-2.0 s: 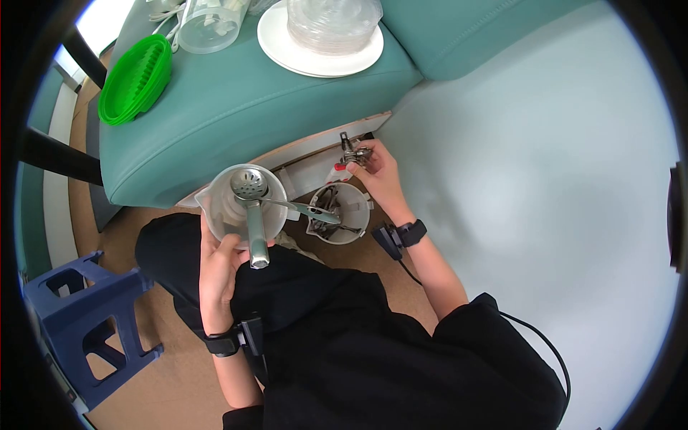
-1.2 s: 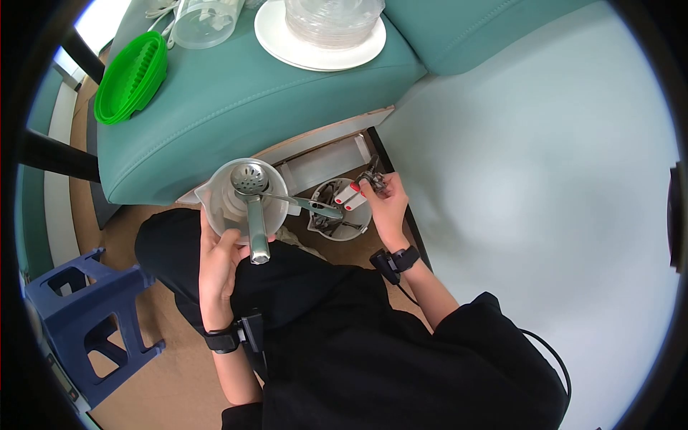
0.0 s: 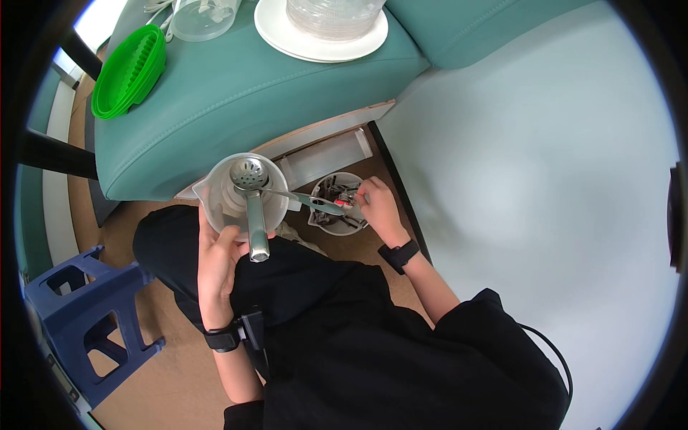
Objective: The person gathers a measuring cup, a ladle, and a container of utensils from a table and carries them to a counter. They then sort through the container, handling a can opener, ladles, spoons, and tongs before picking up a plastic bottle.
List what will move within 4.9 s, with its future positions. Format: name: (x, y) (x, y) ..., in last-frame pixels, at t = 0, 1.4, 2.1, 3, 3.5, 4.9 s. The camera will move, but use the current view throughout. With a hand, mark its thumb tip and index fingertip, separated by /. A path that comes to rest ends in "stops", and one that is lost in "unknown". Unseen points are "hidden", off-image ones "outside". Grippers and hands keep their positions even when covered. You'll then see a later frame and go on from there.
can opener with red and white handles: (345, 199) hidden (337, 196) (346, 185) stops
right hand: (360, 196)/(363, 194) (330, 214)/(329, 203) (347, 193)/(348, 191) (361, 173)/(362, 170) (357, 173)/(357, 165) (407, 186)/(403, 185)

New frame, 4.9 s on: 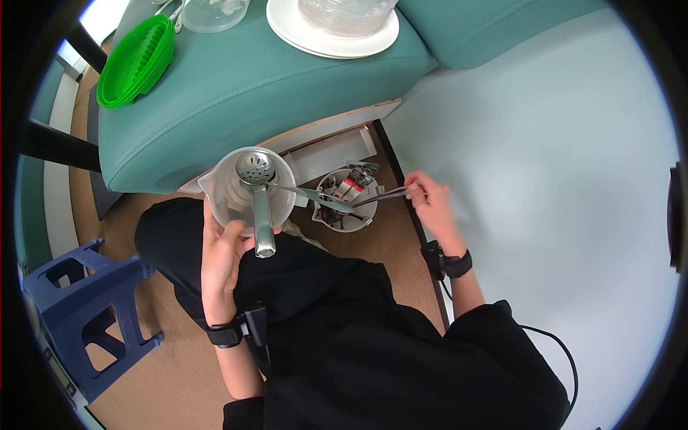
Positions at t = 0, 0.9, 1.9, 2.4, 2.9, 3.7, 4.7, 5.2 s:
perforated steel spoon: (288, 188) (289, 189) (281, 189) (320, 191) (382, 206) hidden hidden hidden
perforated steel spoon: (371, 200) (301, 192) (283, 191) (322, 193) (382, 209) hidden hidden hidden
right hand: (413, 184)/(409, 183) (374, 185)/(373, 182) (314, 216)/(318, 197) (410, 199)/(411, 189) (425, 200)/(435, 205) (343, 213)/(344, 209) (393, 180)/(390, 176) (404, 186)/(404, 180)

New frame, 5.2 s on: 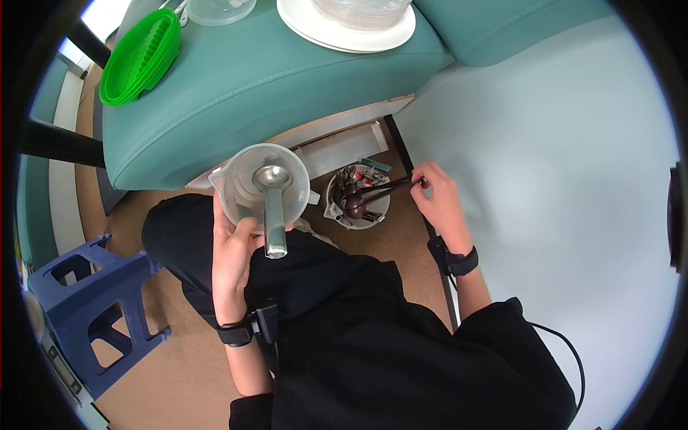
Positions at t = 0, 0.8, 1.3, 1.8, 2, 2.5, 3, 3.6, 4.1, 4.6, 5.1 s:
small clear measuring cup: (263, 187) (265, 187) (264, 186) (262, 185) (254, 185) (106, 223) hidden hidden hidden hidden hidden
metal ladle with thick handle: (273, 207) (274, 207) (274, 206) (272, 204) (264, 204) (122, 272) hidden hidden hidden hidden hidden
large clear utensil jug: (358, 197) (358, 197) (358, 197) (354, 195) (354, 197) (352, 199) (378, 161) hidden hidden hidden hidden
can opener with red and white handles: (363, 176) (363, 176) (363, 176) (363, 177) (364, 177) (365, 176) (375, 142) hidden hidden hidden hidden
dark brown long-handled spoons: (377, 195) (363, 198) (355, 199) (351, 200) (348, 202) (353, 210) (368, 212) hidden hidden hidden hidden
left hand: (255, 224)/(234, 173) (256, 223)/(239, 172) (254, 222)/(239, 174) (253, 221)/(234, 173) (248, 229)/(225, 170) (107, 302)/(75, 235) unknown
right hand: (419, 184)/(418, 178) (386, 198)/(387, 193) (397, 183)/(401, 174) (378, 198)/(380, 192) (376, 199)/(379, 199) (389, 200)/(388, 201) (411, 173)/(405, 173) unknown

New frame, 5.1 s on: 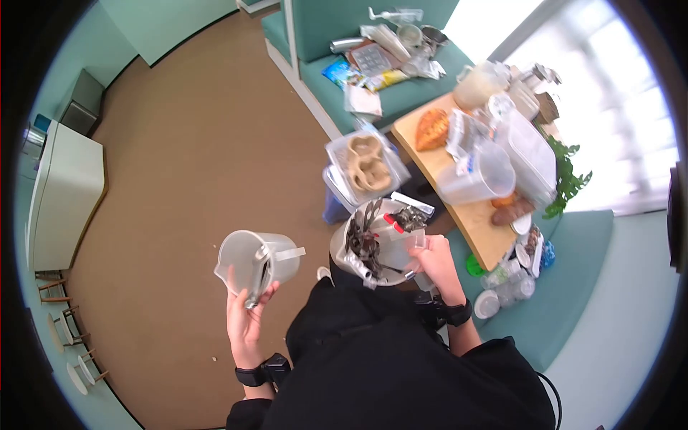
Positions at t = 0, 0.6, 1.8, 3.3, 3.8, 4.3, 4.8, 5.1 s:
small clear measuring cup: (256, 261) (135, 126) (102, 63) (65, 89) (50, 113) (38, 138) hidden hidden
metal ladle with thick handle: (260, 276) (140, 127) (102, 64) (66, 88) (51, 112) (39, 137) hidden hidden
large clear utensil jug: (376, 243) (233, 60) (150, 20) (73, 69) (56, 91) hidden hidden hidden
can opener with red and white handles: (402, 219) (256, 49) (159, 14) (77, 63) (58, 86) hidden hidden hidden
dark brown long-handled spoons: (365, 245) (225, 64) (147, 23) hidden hidden hidden hidden hidden
left hand: (249, 288)/(233, 263) (127, 130)/(122, 135) (99, 59)/(96, 69) (65, 85)/(62, 94) (50, 108)/(48, 116) unknown
right hand: (410, 247)/(406, 251) (265, 58)/(264, 63) (161, 14)/(161, 16) (78, 62)/(78, 63) (60, 85)/(60, 86) unknown

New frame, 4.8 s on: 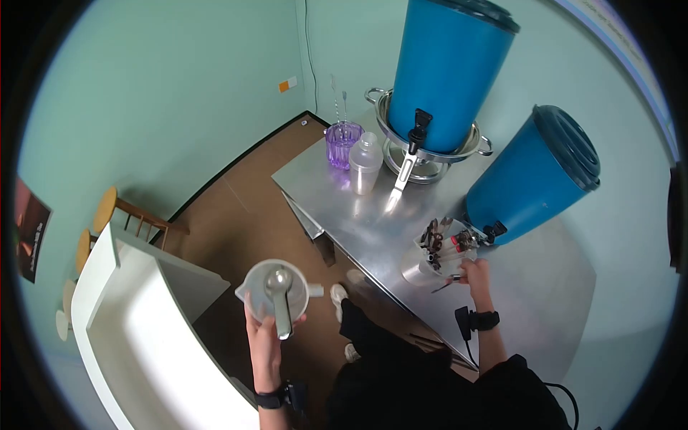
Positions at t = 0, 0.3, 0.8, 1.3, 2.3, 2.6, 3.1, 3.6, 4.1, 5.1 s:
small clear measuring cup: (275, 291) (281, 201) (305, 149) (305, 153) (304, 153) (303, 155) (309, 155) stops
metal ladle with thick handle: (281, 301) (285, 210) (306, 154) (304, 160) (303, 163) (302, 165) (309, 167) stops
large clear utensil jug: (439, 254) (429, 224) stops
can opener with red and white handles: (462, 242) (455, 220) stops
left hand: (275, 312)/(255, 285) (274, 215)/(264, 190) (295, 149)/(298, 138) (279, 139)/(282, 142) (287, 152)/(297, 145) (287, 155)/(296, 148) (294, 145)/(299, 148) (298, 148)/(304, 144) (333, 131)/(336, 138) (297, 140)/(303, 144)
right hand: (463, 261)/(461, 267) (451, 238)/(448, 245) (449, 241)/(462, 248) (266, 86)/(267, 85) (356, 154)/(383, 143) (362, 140)/(377, 129) (343, 152)/(344, 147) (363, 189)/(360, 185) (369, 206)/(369, 201) (352, 193)/(350, 191)

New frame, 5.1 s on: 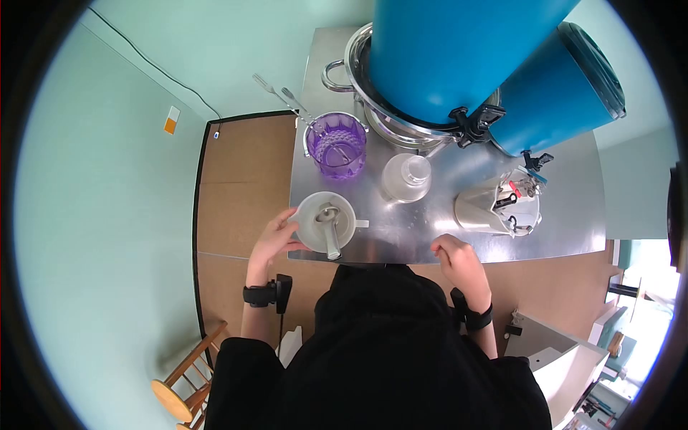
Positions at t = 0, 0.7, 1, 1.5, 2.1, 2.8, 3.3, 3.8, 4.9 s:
small clear measuring cup: (325, 223) (316, 204) stops
metal ladle with thick handle: (330, 230) (326, 213) (327, 212) (328, 213) (331, 212) (325, 221) (306, 212) stops
left hand: (298, 220)/(299, 209) (292, 215)/(298, 197) (291, 220)/(298, 205) (304, 231)/(301, 210) (324, 227)/(331, 216) (312, 233)/(308, 219) (284, 219)/(275, 201) (284, 222)/(276, 206) (238, 246)/(241, 224)
right hand: (441, 249)/(435, 248) (414, 251)/(409, 246) (419, 251)/(413, 247) (424, 246)/(420, 242) (432, 246)/(426, 241) (542, 236)/(543, 229) (513, 226)/(522, 218) (534, 195)/(535, 184) (528, 239)/(533, 232)

